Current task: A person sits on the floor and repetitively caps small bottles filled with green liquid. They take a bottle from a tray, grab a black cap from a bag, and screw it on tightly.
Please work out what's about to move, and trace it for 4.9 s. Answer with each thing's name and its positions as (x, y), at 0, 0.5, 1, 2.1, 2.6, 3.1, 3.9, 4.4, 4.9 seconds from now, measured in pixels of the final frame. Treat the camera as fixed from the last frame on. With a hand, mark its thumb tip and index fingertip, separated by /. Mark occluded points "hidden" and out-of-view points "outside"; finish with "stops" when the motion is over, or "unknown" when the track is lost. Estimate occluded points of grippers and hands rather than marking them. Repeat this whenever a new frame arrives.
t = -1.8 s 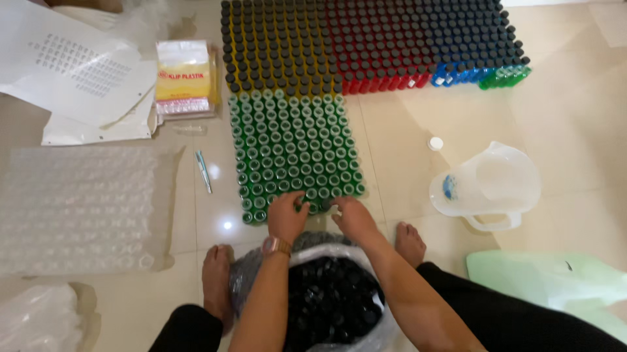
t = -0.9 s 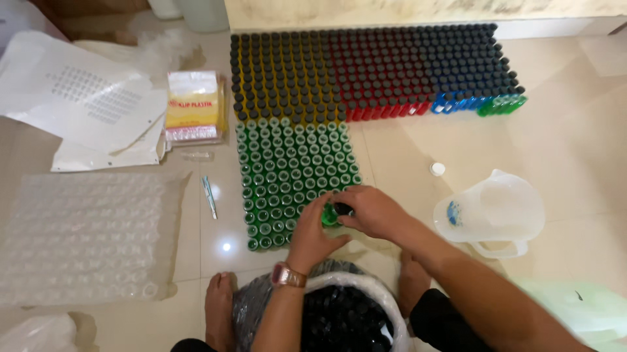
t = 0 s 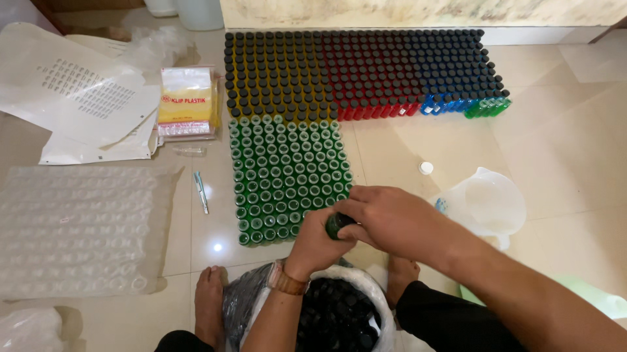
small bottle of green liquid: (335, 227) (330, 249) hidden (329, 230) (324, 233) hidden hidden hidden hidden
small bottle of green liquid: (309, 230) (309, 230) (309, 230) (309, 230) (309, 230) (309, 230) (308, 211) (298, 221) (306, 220)
black screw cap: (345, 221) hidden hidden (332, 225) hidden hidden hidden hidden hidden
left hand: (354, 238)/(349, 240) (361, 270)/(352, 260) (348, 244)/(333, 250) (294, 229)/(292, 207) (282, 223)/(280, 208) (282, 223)/(280, 208) (321, 225)/(311, 195) (324, 227)/(314, 205) (327, 232)/(324, 215)
right hand: (341, 239)/(345, 221) (326, 259)/(338, 231) (325, 226)/(345, 225) (331, 238)/(334, 225) (324, 242)/(324, 229) (313, 245)/(313, 229) (309, 226)/(323, 206) (347, 276)/(349, 267) (391, 267)/(393, 254)

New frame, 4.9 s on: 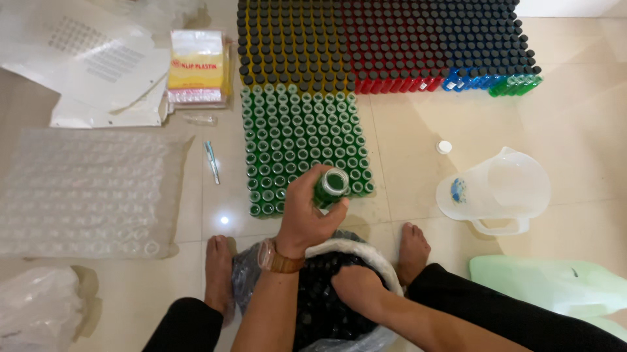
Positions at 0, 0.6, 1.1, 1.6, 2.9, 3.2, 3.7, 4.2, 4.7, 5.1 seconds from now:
small bottle of green liquid: (330, 188) (334, 193) (334, 193) (344, 200) hidden hidden hidden (327, 191) (322, 205) hidden
black screw cap: hidden (378, 165) (343, 183) (358, 188) hidden hidden hidden (336, 187) (329, 205) hidden
left hand: (346, 205)/(343, 187) (347, 207)/(346, 193) (348, 205)/(349, 192) (354, 211)/(359, 196) (357, 221)/(344, 228) (346, 199)/(336, 212) (326, 184)/(330, 195) (346, 201)/(342, 185) (308, 216)/(305, 201) (309, 221)/(305, 208)
right hand: (403, 246)/(406, 233) (383, 173)/(368, 160) (356, 196)/(336, 174) (362, 203)/(350, 187) (323, 201)/(350, 193) (322, 185)/(344, 186) (317, 179)/(339, 189) (335, 206)/(332, 185) (328, 218)/(327, 203) (323, 218)/(322, 213)

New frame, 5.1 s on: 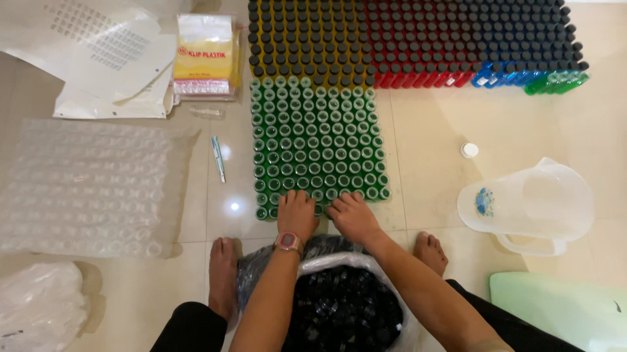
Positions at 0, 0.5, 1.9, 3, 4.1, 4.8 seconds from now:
small bottle of green liquid: (317, 209) (318, 210) (342, 227) (338, 226) (370, 251) (381, 258)
black screw cap: hidden hidden hidden hidden (385, 260) (398, 264)
left hand: (317, 222)/(313, 209) (317, 217)/(313, 211) (358, 247)/(359, 213) (355, 241)/(360, 211) (401, 271)/(405, 242) (415, 287)/(420, 248)
right hand: (332, 220)/(331, 216) (331, 214)/(331, 215) (339, 301)/(323, 287) (349, 293)/(343, 295) (379, 287)/(367, 240) (387, 300)/(409, 254)

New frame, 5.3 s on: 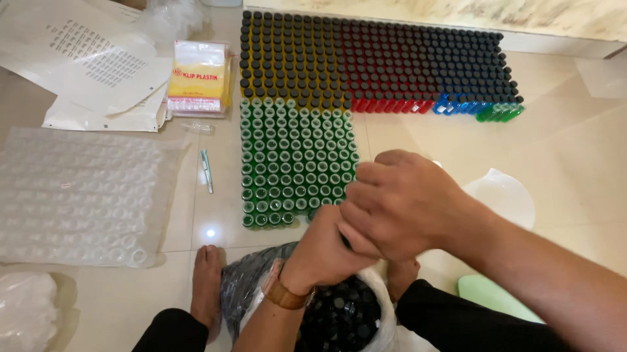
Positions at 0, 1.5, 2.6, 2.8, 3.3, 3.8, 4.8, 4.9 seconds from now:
small bottle of green liquid: (346, 241) (302, 217) stops
small bottle of green liquid: (288, 219) (288, 219) (288, 219) (288, 219) (288, 219) (293, 186) (318, 207) (323, 213)
left hand: (376, 252)/(352, 255) (307, 230)/(310, 212) (301, 233)/(302, 215) (291, 235)/(283, 217) (295, 234)/(286, 223) (309, 192)/(302, 172) (345, 217)/(336, 202) (357, 220)/(342, 217)
right hand: (335, 225)/(371, 224) (337, 230)/(339, 215) (328, 237)/(333, 225) (342, 235)/(346, 225) (358, 256)/(356, 256) (373, 277)/(376, 258) (379, 233)/(370, 210) (373, 233)/(359, 195)

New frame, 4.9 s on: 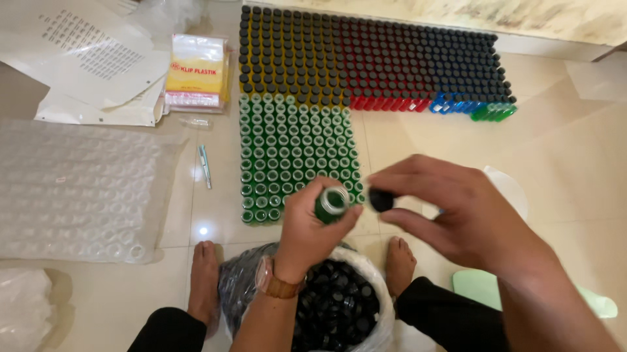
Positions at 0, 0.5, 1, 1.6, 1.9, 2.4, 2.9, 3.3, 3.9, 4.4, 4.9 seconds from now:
small bottle of green liquid: (330, 205) (352, 239) (357, 260) (352, 247) (345, 223) (323, 191) (291, 212) (291, 216) stops
black screw cap: (381, 198) (359, 234) (361, 260) (342, 211) (337, 197) (330, 180) (296, 209) (294, 214) stops
left hand: (363, 213)/(348, 210) (384, 251)/(366, 251) (385, 286)/(389, 277) (376, 259)/(378, 264) (373, 240)/(358, 235) (340, 204)/(331, 179) (299, 225)/(300, 206) (297, 230)/(297, 215) (289, 230)/(291, 217) (282, 233)/(274, 214) (276, 228)/(271, 219)
right hand: (381, 224)/(369, 187) (376, 249)/(349, 232) (379, 276)/(363, 253) (352, 249)/(380, 234) (347, 205)/(375, 210) (354, 180)/(371, 184) (355, 253)/(361, 253) (348, 271)/(352, 269) (336, 328)/(330, 313) (341, 327)/(338, 314) (331, 309)/(334, 298)

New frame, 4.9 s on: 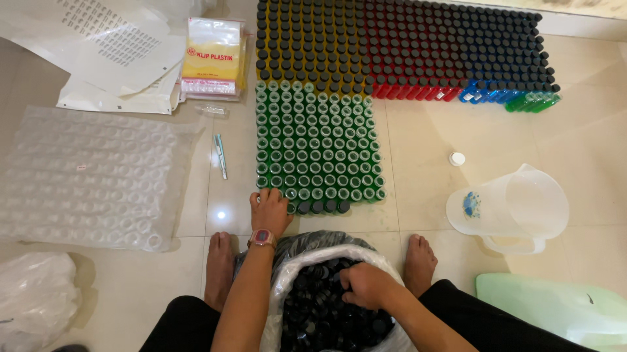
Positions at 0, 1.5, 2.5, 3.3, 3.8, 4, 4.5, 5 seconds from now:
small bottle of green liquid: (290, 208) hidden (438, 291) (419, 292) (391, 290) (391, 278) (376, 228) (299, 207)
black screw cap: hidden hidden (386, 227) (392, 239) (380, 212) (375, 202) (365, 180) (296, 202)
left hand: (291, 220)/(285, 211) (364, 214)/(354, 193) (399, 242)/(394, 218) (410, 260)/(408, 245) (405, 273)/(404, 254) (389, 248)/(363, 254) (372, 206)/(363, 175) (301, 220)/(298, 195)
right hand: (346, 304)/(349, 293) (341, 292)/(348, 290) (396, 250)/(368, 220) (399, 264)/(382, 228) (360, 242)/(399, 241) (355, 212)/(389, 221) (343, 186)/(380, 182) (354, 263)/(361, 267)

